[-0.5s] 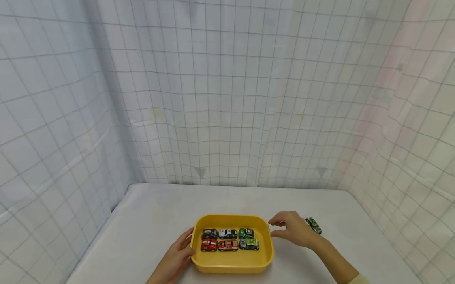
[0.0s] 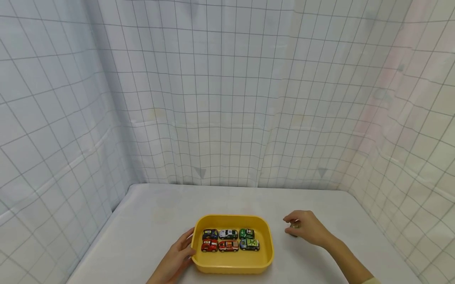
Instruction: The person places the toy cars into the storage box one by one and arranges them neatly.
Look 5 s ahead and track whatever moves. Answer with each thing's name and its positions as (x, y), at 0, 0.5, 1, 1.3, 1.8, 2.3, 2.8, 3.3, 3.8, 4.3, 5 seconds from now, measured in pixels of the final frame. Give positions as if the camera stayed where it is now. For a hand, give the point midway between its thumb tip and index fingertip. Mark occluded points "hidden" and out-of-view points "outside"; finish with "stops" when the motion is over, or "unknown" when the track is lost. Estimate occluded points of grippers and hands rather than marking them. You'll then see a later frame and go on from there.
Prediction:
green camouflage toy car: (315, 226) (315, 226) (315, 226) (315, 226) (315, 225) (315, 223) (311, 220) (303, 219) (292, 218) (278, 220) (252, 227)
right hand: (277, 225) (294, 221) (305, 224) (308, 223) (307, 224) (309, 222) (305, 220) (297, 219) (285, 218) (270, 220) (244, 227)

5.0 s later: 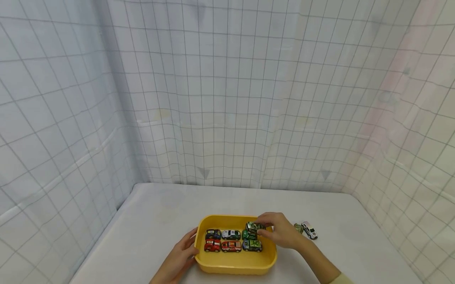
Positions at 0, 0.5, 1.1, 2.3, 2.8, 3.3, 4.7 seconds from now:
green camouflage toy car: (255, 227) (239, 236) (217, 249) (212, 257) stops
right hand: (247, 227) (229, 235) (209, 248) (208, 247) (219, 241) (233, 235) (276, 225)

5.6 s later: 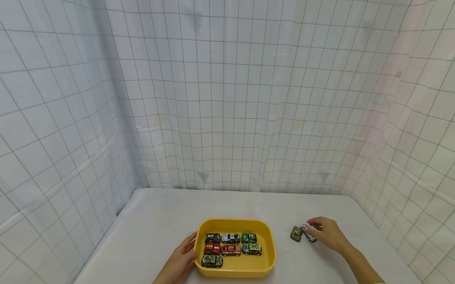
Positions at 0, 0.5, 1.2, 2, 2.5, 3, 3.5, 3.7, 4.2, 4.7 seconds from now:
white and pink toy car: (309, 233) (308, 231) (311, 227) (294, 223) (280, 225) (269, 228) (255, 235) (248, 238) (231, 249) (231, 252)
right hand: (299, 227) (300, 232) (306, 227) (286, 222) (272, 225) (259, 229) (246, 235) (239, 239) (223, 247) (221, 253)

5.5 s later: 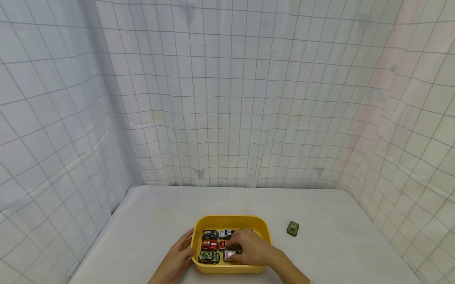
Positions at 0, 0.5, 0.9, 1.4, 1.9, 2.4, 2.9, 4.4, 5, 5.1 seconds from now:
right hand: (218, 252) (221, 246) (226, 242) (236, 235) (248, 230) (262, 223) (279, 220) (288, 227) (279, 222) (277, 222)

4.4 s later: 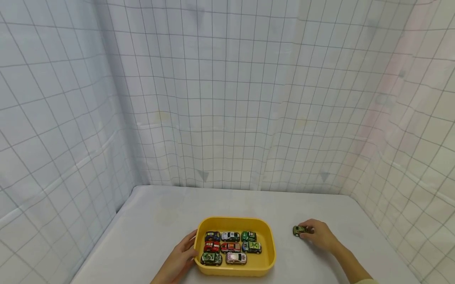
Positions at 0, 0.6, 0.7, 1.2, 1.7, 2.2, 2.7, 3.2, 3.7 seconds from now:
olive green toy tank: (301, 230) (292, 226) (290, 226) (284, 232) (275, 239) (260, 245) (256, 250) (259, 256) (258, 257)
right hand: (291, 231) (282, 226) (280, 226) (273, 232) (264, 239) (249, 244) (247, 249) (246, 248) (247, 256)

